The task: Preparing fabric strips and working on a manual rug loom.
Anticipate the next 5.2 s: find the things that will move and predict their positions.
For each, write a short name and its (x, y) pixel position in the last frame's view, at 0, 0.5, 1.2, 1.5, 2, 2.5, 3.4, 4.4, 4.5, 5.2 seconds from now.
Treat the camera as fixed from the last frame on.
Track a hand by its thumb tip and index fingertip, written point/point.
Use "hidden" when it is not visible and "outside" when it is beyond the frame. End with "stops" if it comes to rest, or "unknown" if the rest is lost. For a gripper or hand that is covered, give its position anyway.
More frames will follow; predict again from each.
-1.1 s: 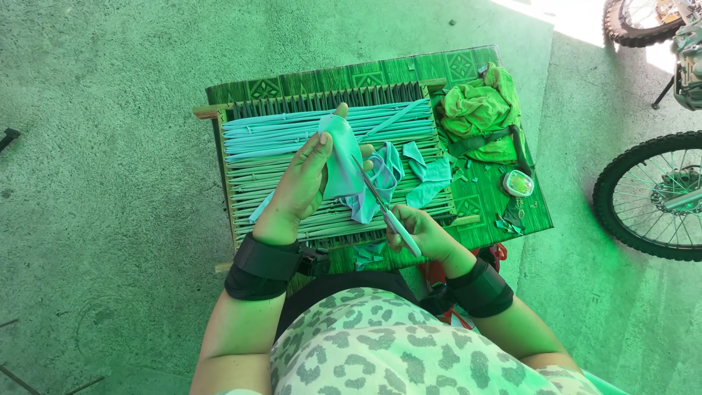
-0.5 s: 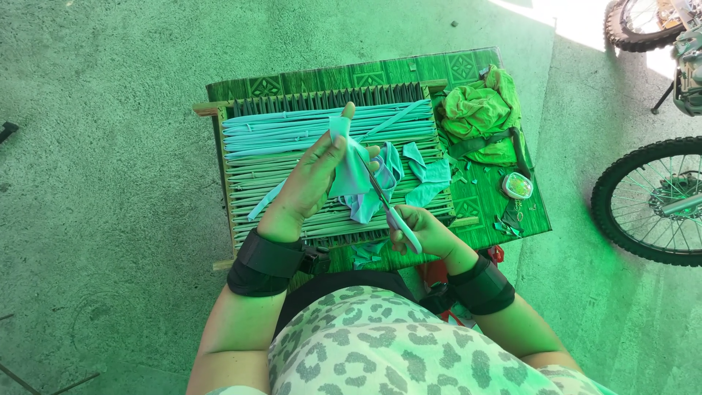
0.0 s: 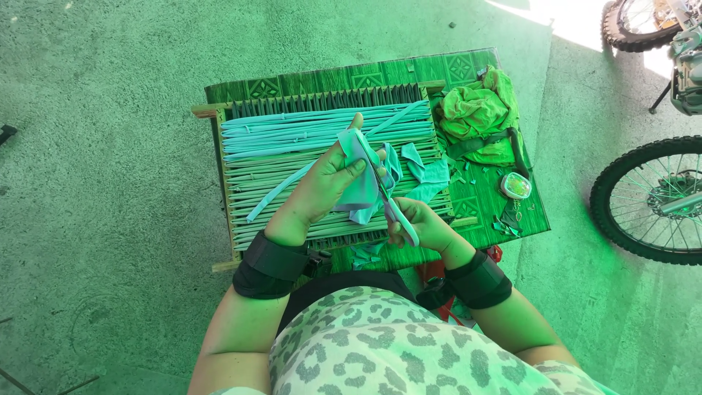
scissors with pale handles: (387, 199) (390, 186) (422, 145) (399, 143) (423, 120) (417, 133) (414, 150) (422, 160) stops
light blue fabric piece: (358, 176) (361, 187) (330, 173) (339, 159) (390, 152) (380, 159) (363, 172) (306, 217) (316, 224) (303, 228)
jagged light blue fabric scrap: (428, 179) (428, 179) (411, 185) (404, 183) (390, 150) (320, 158) (320, 158) (320, 158) (332, 193) (310, 190)
crumpled light blue fabric bundle: (386, 176) (386, 176) (386, 176) (386, 176) (386, 176) (386, 176) (386, 176) (360, 175) (370, 171) (363, 165)
left hand: (364, 164)/(359, 118) (370, 175)/(373, 137) (335, 185)/(327, 180) (341, 171)/(339, 166) (390, 181)/(387, 150) (379, 169)/(364, 176) (331, 164)/(322, 151) (292, 184)/(296, 173) (303, 192)/(309, 188) (356, 185)/(356, 179)
right hand: (391, 226)/(390, 222) (389, 216)/(380, 200) (419, 177)/(433, 170) (402, 169)/(412, 162) (407, 174)/(408, 155) (392, 179)/(400, 146) (421, 176)/(428, 167) (337, 166)/(338, 163) (344, 176)/(344, 173) (363, 185)/(353, 168)

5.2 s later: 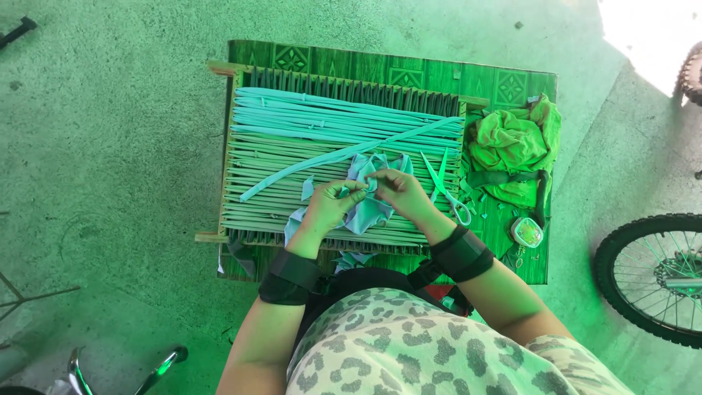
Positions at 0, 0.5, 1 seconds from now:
crumpled light blue fabric bundle: (374, 194) (337, 200) (334, 198)
left hand: (363, 194)/(365, 186) (280, 181)/(283, 186) (255, 176)/(258, 178)
right hand: (371, 195)/(365, 174) (389, 165)/(393, 164) (368, 186)/(362, 183)

